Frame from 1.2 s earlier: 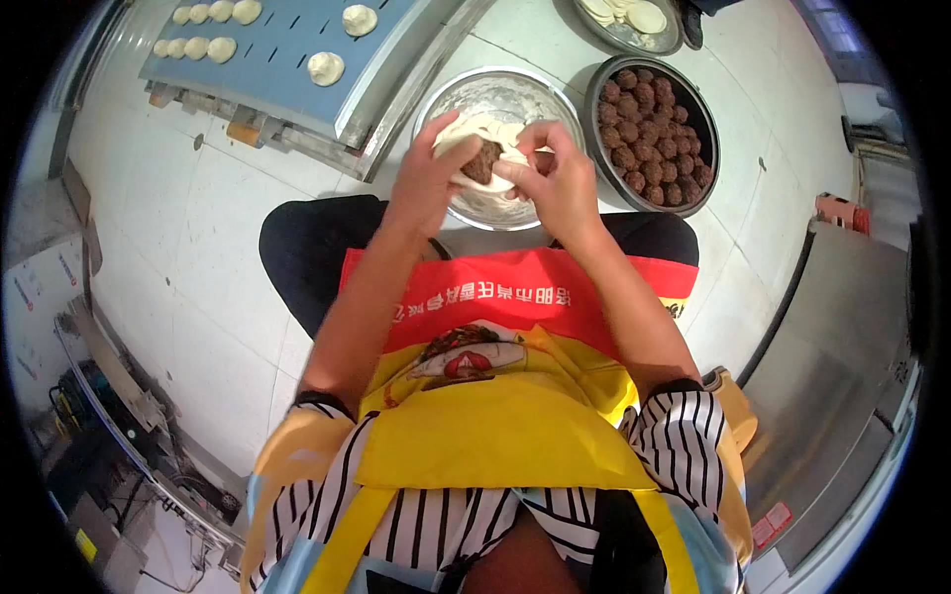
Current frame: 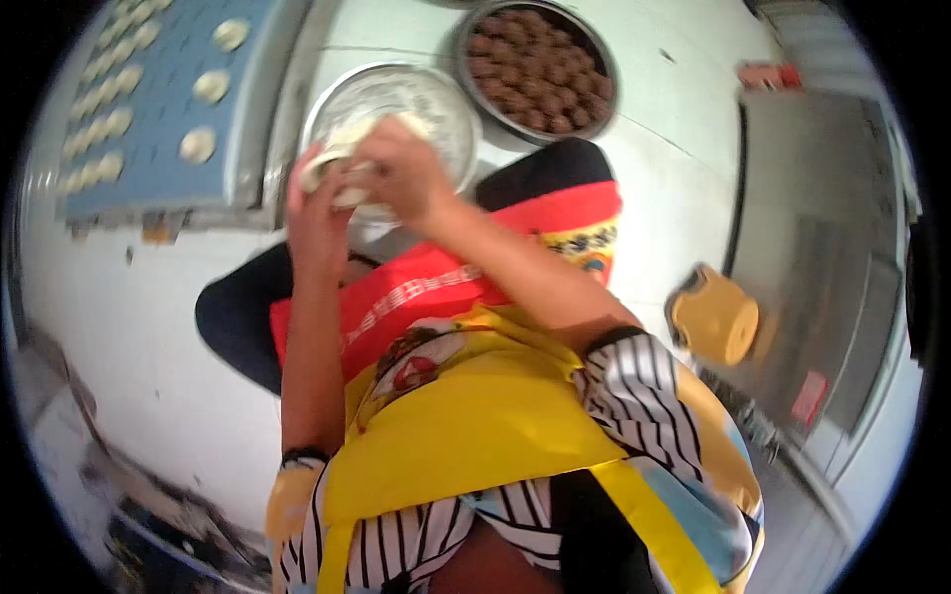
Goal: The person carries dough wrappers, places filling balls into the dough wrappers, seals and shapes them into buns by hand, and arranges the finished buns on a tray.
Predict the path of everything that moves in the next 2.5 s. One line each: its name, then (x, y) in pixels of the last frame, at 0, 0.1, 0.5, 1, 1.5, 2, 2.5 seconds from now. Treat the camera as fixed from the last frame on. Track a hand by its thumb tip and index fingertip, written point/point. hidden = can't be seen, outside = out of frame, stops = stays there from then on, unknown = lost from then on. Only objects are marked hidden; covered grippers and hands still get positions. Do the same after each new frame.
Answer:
dough wrapper with brown filling (bun): (339, 175) (331, 177) (355, 174) (367, 191) (337, 188) (333, 204) (332, 218)
left hand: (334, 169)/(337, 146) (320, 169)/(324, 146) (353, 160)/(356, 136) (369, 183)/(380, 157) (279, 170)/(342, 147) (290, 156)/(347, 158) (291, 167)/(346, 170)
right hand: (352, 189)/(353, 169) (348, 184)/(344, 153) (382, 181)/(387, 163) (377, 188)/(376, 169) (352, 185)/(354, 178) (331, 201)/(329, 192) (331, 222)/(322, 209)

